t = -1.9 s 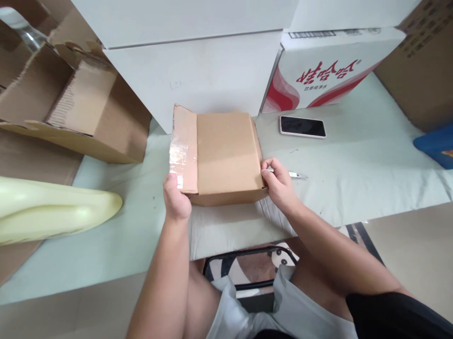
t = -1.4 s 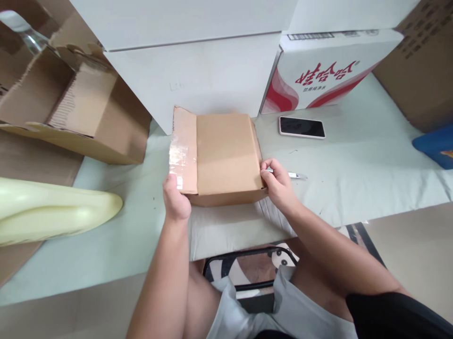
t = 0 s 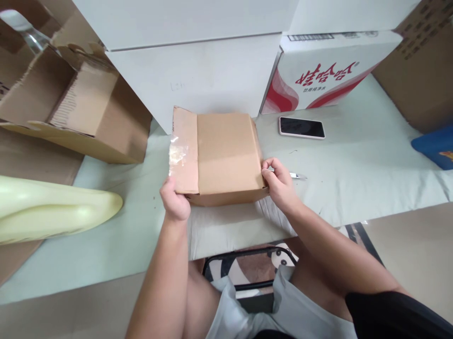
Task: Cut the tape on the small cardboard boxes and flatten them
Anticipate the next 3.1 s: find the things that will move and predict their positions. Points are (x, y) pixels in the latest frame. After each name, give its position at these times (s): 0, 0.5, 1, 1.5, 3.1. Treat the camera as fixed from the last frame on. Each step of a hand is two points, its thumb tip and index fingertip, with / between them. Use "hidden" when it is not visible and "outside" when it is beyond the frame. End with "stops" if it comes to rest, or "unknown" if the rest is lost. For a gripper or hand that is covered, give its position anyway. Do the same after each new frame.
left hand: (166, 174)/(184, 159) (165, 172)/(183, 157) (167, 171)/(184, 161) (167, 172)/(185, 164) (165, 173)/(174, 173)
right hand: (262, 171)/(265, 174) (262, 172)/(265, 175) (262, 172)/(265, 175) (262, 172)/(264, 175) (265, 168)/(268, 163)

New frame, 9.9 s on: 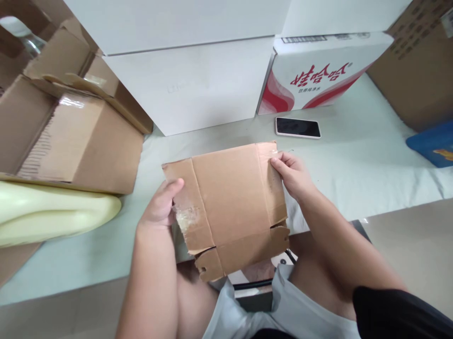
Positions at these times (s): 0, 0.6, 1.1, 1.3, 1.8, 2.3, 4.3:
small brown cardboard box with taped flaps: (229, 209) (230, 207) (228, 206) (226, 206) (226, 207) (223, 208) (208, 156)
left hand: (183, 176)/(190, 171) (186, 174)/(189, 172) (185, 173)/(188, 171) (183, 173)/(187, 170) (185, 173)/(186, 171) (183, 172)/(186, 172) (127, 166)/(139, 155)
right hand: (268, 157)/(274, 168) (282, 152)/(283, 170) (280, 152)/(280, 168) (279, 153)/(281, 170) (272, 156)/(276, 171) (266, 160)/(271, 172) (300, 147)/(263, 156)

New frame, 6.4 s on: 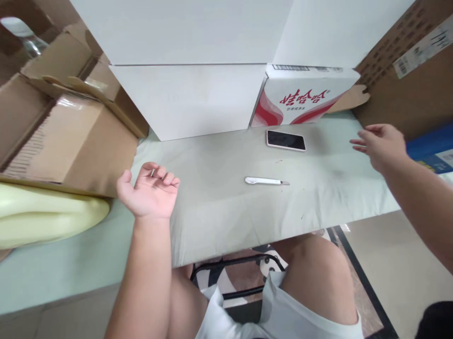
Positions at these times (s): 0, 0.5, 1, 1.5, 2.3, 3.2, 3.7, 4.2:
small brown cardboard box with torn seam: (65, 141) (65, 141) (71, 132) (140, 162) (192, 221) (193, 194) (222, 183) (227, 185)
left hand: (123, 166)/(149, 169) (72, 186)/(101, 207) (37, 217)/(72, 240) outside/(44, 238) (98, 183)/(131, 186) (130, 175)/(139, 166) unknown
right hand: (355, 135)/(363, 129) (195, 161)/(191, 159) (85, 167)/(40, 169) (151, 159)/(157, 168) (233, 238)/(232, 227) (246, 190)/(232, 182) (245, 204)/(255, 164) (244, 189)/(244, 160)

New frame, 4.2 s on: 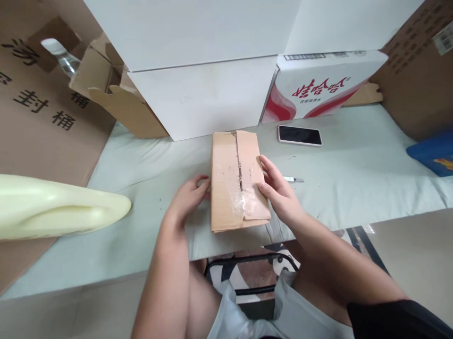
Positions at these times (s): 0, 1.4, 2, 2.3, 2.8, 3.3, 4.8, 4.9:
small brown cardboard box with torn seam: (239, 181) (225, 181) (224, 181) (224, 182) (225, 182) stops
white utility knife: (290, 179) (326, 180) (302, 196) (286, 207) (286, 233) (291, 243) hidden (337, 193)
left hand: (211, 174)/(208, 172) (206, 175)/(213, 163) stops
right hand: (256, 185)/(256, 155) (301, 173)/(321, 183) (273, 198)/(283, 198) (263, 209)/(268, 215) (257, 227)/(268, 240) (258, 231)/(273, 247) unknown

